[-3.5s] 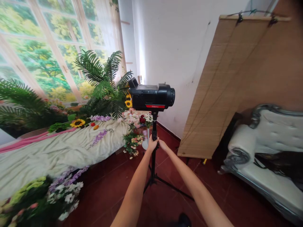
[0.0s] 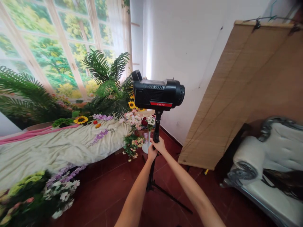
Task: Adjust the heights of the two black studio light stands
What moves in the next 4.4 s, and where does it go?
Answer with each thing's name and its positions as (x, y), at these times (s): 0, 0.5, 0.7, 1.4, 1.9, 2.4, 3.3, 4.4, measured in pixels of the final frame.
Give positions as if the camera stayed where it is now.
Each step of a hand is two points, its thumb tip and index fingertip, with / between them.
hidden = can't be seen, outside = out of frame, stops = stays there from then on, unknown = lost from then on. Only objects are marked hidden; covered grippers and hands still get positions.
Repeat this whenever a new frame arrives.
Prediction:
black light stand with boxy red-label studio light: (157, 132) (158, 118) (158, 118) (158, 120) stops
right hand: (151, 140)/(154, 139) (152, 124)/(154, 126) (152, 125)/(154, 127) (156, 139)/(158, 134) (161, 152)/(159, 147) (162, 151)/(162, 152) unknown

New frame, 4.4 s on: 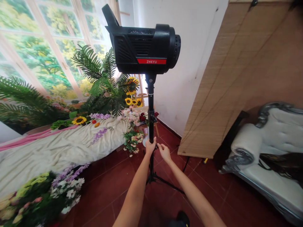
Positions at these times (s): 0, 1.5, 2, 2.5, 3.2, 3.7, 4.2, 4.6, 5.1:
right hand: (158, 144)/(160, 150) outside outside unknown

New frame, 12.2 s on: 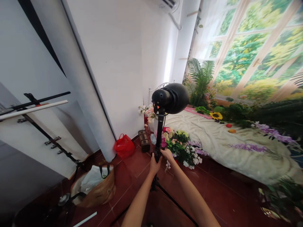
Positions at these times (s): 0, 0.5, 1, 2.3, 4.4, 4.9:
black light stand with round reflector lamp: (158, 146) (158, 145) (158, 145) (159, 145) (191, 187) hidden
right hand: (160, 150)/(163, 154) (159, 148)/(160, 147) (158, 148)/(158, 149) (161, 149)/(160, 152) unknown

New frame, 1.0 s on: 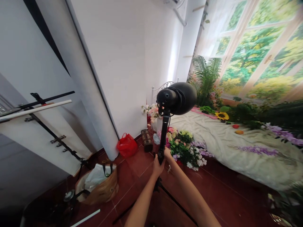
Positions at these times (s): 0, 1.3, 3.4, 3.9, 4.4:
black light stand with round reflector lamp: (162, 147) (163, 147) (198, 195) hidden hidden

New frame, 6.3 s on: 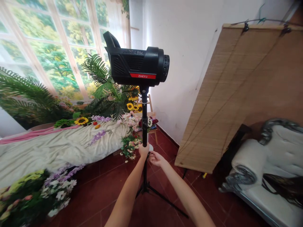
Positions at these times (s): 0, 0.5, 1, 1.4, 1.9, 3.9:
black light stand with boxy red-label studio light: (145, 124) (144, 124) (144, 124) (145, 124) (145, 123) (145, 139)
left hand: (148, 143)/(148, 146) (148, 143)/(148, 146) (148, 143)/(148, 146) (148, 143)/(148, 147) (148, 143)/(147, 147) (148, 149)/(147, 148)
right hand: (150, 152)/(152, 154) (148, 159)/(151, 157) (152, 156)/(151, 154) (144, 144)/(152, 132) (139, 127)/(143, 124) (144, 149)/(145, 145)

